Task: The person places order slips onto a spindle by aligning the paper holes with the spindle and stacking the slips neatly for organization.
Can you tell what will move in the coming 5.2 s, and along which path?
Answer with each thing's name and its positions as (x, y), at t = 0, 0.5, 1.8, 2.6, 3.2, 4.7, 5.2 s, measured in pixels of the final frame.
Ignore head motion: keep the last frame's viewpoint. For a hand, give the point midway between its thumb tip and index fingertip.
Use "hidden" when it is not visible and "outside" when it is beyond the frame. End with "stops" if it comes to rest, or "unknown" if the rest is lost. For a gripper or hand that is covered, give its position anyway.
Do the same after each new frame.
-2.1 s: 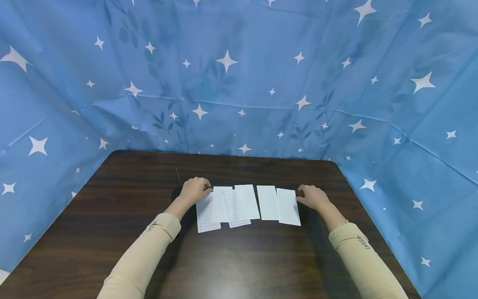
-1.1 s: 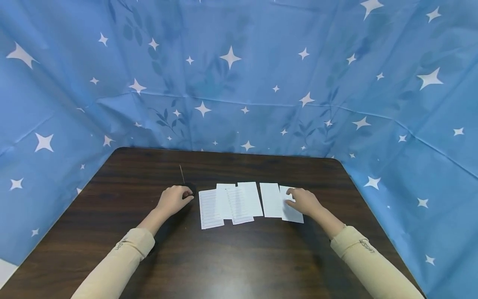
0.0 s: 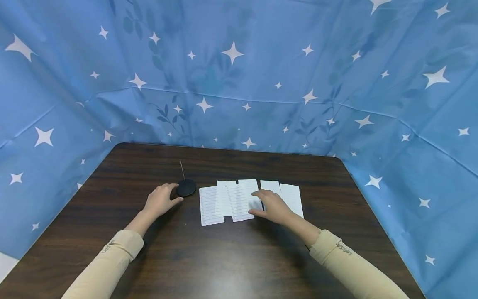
white order slip: (211, 206) (211, 206) (211, 206) (209, 205) (206, 204) (207, 191) (205, 191)
left hand: (183, 192) (185, 190) (186, 189) (186, 189) (185, 189) (181, 188) (177, 184)
right hand: (254, 204) (235, 207) (211, 206) (208, 205) (210, 201) (212, 191) (209, 190)

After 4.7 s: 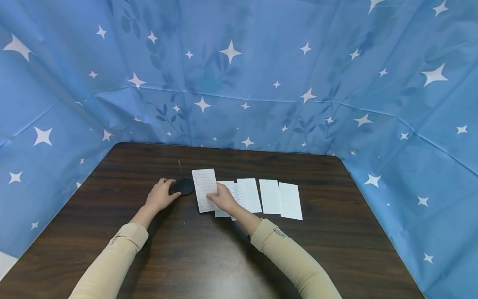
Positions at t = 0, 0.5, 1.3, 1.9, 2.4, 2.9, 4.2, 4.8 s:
white order slip: (205, 190) (203, 190) (201, 177) (196, 171) (191, 169) stops
left hand: (180, 187) (175, 184) (176, 175) (177, 158) stops
right hand: (210, 190) (208, 189) (211, 178) (204, 172) (198, 170) (198, 170) stops

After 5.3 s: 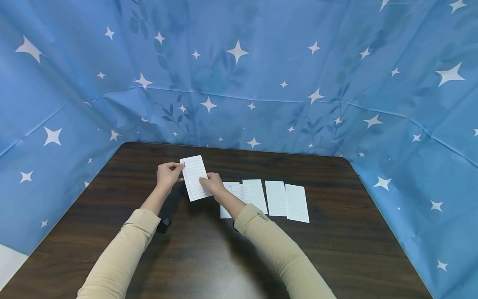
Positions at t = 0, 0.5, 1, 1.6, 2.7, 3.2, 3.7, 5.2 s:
white order slip: (196, 178) (196, 183) (198, 187) (199, 194) (200, 197) stops
left hand: (186, 165) (186, 170) (187, 175) (189, 183) stops
right hand: (202, 180) (208, 185) (213, 192) (217, 201) (218, 204) (218, 201) (225, 201) (248, 187)

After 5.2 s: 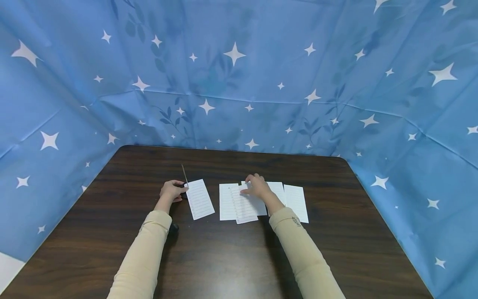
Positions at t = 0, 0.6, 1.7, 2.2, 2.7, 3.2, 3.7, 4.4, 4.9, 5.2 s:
white order slip: (243, 204) (243, 205) (244, 199) (243, 195) (244, 190) (241, 194) (237, 189) (226, 187) (220, 184) (215, 182)
right hand: (247, 188) (247, 191) (251, 186) (247, 180) (248, 179) (245, 183) (243, 180) (232, 181) (228, 178) (222, 176)

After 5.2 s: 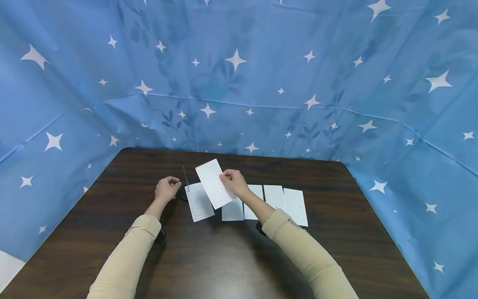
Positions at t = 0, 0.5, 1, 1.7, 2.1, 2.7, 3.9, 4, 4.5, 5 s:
white order slip: (216, 184) (202, 179) (198, 176) (195, 172) (195, 165) (194, 171) stops
left hand: (182, 182) (183, 168) (182, 161) (185, 161) (181, 155) (184, 160) (183, 162) stops
right hand: (223, 178) (212, 175) (207, 171) (204, 168) (205, 169) (204, 175) stops

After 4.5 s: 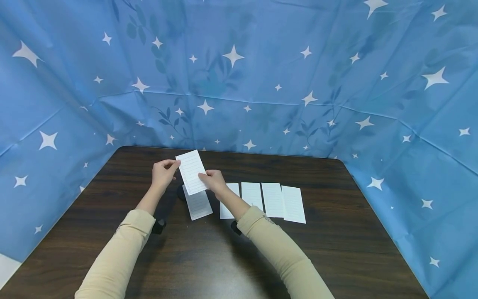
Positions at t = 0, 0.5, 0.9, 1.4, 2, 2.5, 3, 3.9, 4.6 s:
white order slip: (193, 172) (192, 172) (191, 173) (192, 176) (194, 185) (196, 192) (196, 196) stops
left hand: (182, 162) (183, 162) (183, 162) (182, 164) (184, 172) (185, 179) (184, 183) stops
right hand: (202, 176) (200, 176) (199, 177) (200, 179) (204, 188) (209, 194) (211, 198) stops

